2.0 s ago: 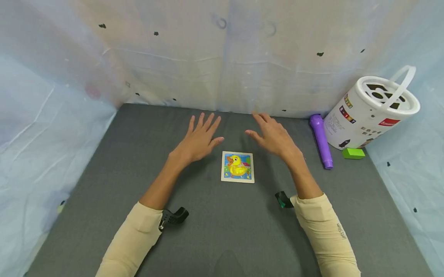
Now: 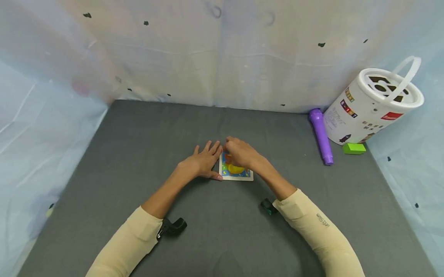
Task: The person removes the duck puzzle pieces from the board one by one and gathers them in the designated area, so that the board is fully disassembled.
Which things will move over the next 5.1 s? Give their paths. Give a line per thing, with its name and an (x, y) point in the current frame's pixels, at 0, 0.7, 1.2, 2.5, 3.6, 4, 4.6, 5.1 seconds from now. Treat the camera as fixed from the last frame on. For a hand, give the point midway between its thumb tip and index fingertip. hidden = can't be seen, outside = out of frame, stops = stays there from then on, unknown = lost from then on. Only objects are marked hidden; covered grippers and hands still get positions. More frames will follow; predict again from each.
blue corner puzzle piece with orange beak: hidden (227, 156) (246, 144) (264, 158) hidden hidden hidden hidden
right hand: (222, 160) (221, 156) (244, 142) (261, 158) (233, 159) (233, 162) (233, 159) (233, 158)

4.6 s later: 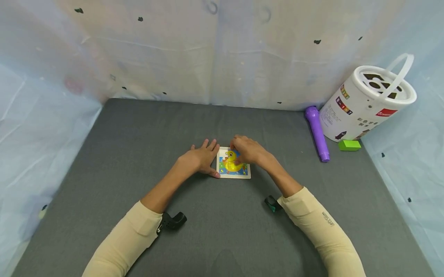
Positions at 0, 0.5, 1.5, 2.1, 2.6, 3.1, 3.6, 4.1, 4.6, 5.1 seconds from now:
yellow duck head puzzle piece: (232, 155) (232, 154) (232, 154) (249, 139) (272, 149) (274, 155) stops
right hand: (230, 157) (230, 156) (230, 154) (248, 137) (272, 145) (272, 152) (261, 146) (237, 157) stops

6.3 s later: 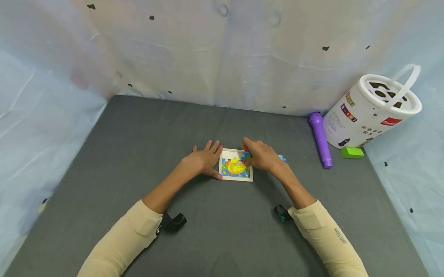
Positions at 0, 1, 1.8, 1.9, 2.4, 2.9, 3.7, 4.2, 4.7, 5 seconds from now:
blue and green corner puzzle piece: (246, 156) (273, 147) (295, 158) (294, 158) (295, 159) (294, 158) hidden hidden (295, 160) (295, 160)
right hand: (242, 159) (270, 148) (293, 158) (292, 159) (291, 160) (290, 155) (268, 146) (242, 147) (226, 158) (224, 162)

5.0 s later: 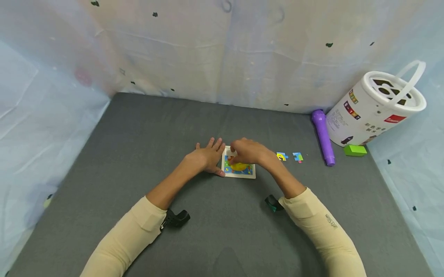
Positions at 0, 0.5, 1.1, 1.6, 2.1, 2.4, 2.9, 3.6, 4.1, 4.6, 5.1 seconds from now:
blue, green and yellow edge puzzle piece: (229, 161) (229, 160) (229, 160) (229, 161) (229, 161) (230, 160) (232, 159) (242, 155) (269, 167) stops
right hand: (227, 159) (228, 163) (228, 162) (228, 161) (228, 161) (228, 160) (229, 161) (240, 154) (268, 164) (271, 171) (271, 170)

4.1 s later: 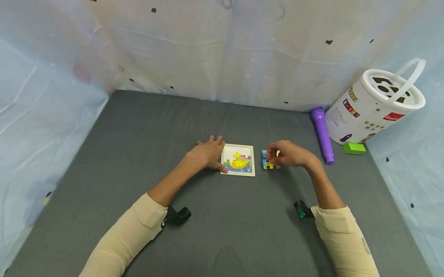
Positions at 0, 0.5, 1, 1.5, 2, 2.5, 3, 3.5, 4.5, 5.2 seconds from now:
yellow duck body puzzle piece: (238, 159) (238, 159) (238, 159) (238, 159) (238, 159) (237, 159) (237, 159) (237, 157) (268, 154) (283, 166)
right hand: (267, 161) (270, 168) (270, 168) (262, 158) (238, 156) (235, 160) (235, 161) (234, 157) (266, 150) (281, 163)

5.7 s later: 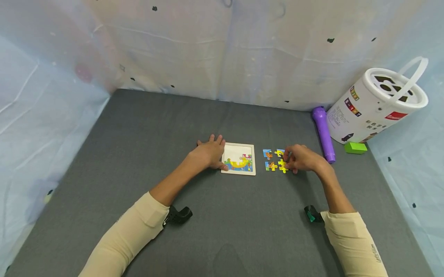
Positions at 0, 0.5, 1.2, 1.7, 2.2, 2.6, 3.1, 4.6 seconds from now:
pink and yellow duck tail puzzle piece: (247, 159) (247, 159) (247, 159) (247, 158) (246, 158) (246, 156) (255, 150) (301, 167)
right hand: (282, 165) (281, 158) (251, 147) (245, 162) (245, 162) (244, 161) (252, 154) (299, 166)

